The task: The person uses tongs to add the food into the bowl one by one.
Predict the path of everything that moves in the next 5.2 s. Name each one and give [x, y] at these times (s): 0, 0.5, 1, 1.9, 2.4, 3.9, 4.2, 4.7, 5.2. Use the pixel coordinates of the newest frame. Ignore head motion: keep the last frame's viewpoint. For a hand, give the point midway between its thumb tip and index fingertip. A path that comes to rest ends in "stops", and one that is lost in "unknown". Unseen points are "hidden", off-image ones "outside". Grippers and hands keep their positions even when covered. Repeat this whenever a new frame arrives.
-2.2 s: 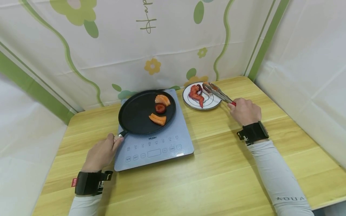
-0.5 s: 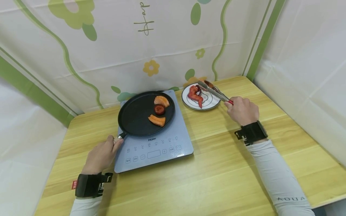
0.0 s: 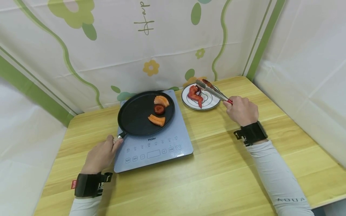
metal tongs with red handle: [216, 92] [214, 92] [212, 92] [209, 92] [206, 92] [197, 95] [196, 96] [192, 98] [189, 99]
orange strip of meat: [202, 82] [200, 81] [197, 81] [193, 81] [191, 81] [179, 83] [177, 84] [173, 85] [170, 87]
right hand: [228, 104] [227, 104] [225, 104] [222, 105] [219, 105] [213, 109] [212, 108] [209, 110] [207, 111]

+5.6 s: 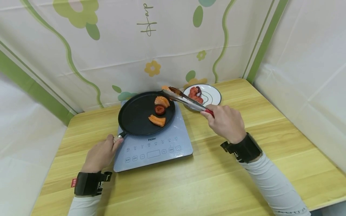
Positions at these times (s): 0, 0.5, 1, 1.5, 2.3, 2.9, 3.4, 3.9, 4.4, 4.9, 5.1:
metal tongs with red handle: [187, 101] [183, 104] [178, 108] [174, 112] [167, 121] [163, 128] [162, 130] [162, 130] [162, 129] [163, 128] [163, 126]
orange strip of meat: [168, 91] [163, 94] [158, 98] [152, 104] [146, 114] [142, 122] [141, 125] [143, 125] stops
right hand: [205, 114] [204, 117] [199, 121] [196, 126] [188, 133] [184, 139] [182, 141] [182, 141] [182, 141] stops

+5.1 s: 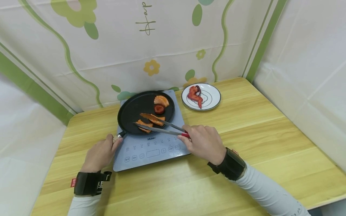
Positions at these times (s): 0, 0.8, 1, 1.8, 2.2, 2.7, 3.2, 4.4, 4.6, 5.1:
metal tongs with red handle: [163, 126] [164, 122] [164, 121] [167, 118] [168, 116] [170, 112] [173, 110] [182, 102] [188, 98] [193, 94]
right hand: [182, 137] [185, 134] [185, 132] [187, 130] [189, 129] [191, 127] [194, 125] [201, 116] [206, 111] [211, 108]

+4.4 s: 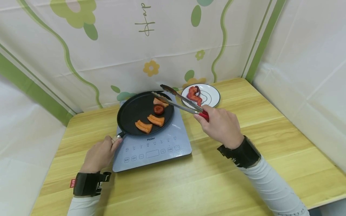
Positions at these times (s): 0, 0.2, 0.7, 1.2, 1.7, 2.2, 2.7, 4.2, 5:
metal tongs with red handle: [181, 102] [187, 99] [192, 94] [197, 91] [200, 90] [202, 91] [204, 92] [209, 99] [212, 98]
right hand: [200, 116] [205, 111] [210, 108] [214, 107] [216, 106] [217, 105] [218, 107] [223, 111] [225, 111]

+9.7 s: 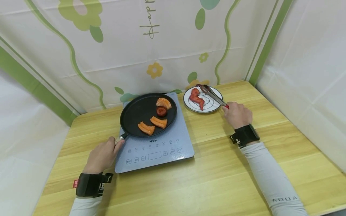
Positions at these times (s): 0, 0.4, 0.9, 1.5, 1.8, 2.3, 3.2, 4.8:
metal tongs with red handle: [214, 96] [213, 96] [212, 95] [211, 95] [210, 95] [209, 94] [203, 94] [188, 100]
dark purple octopus tentacle: [202, 87] [200, 86] [198, 85] [196, 84] [195, 84] [192, 83] [186, 82] [166, 88]
right hand: [226, 109] [225, 109] [224, 108] [222, 108] [222, 108] [220, 108] [217, 108] [203, 113]

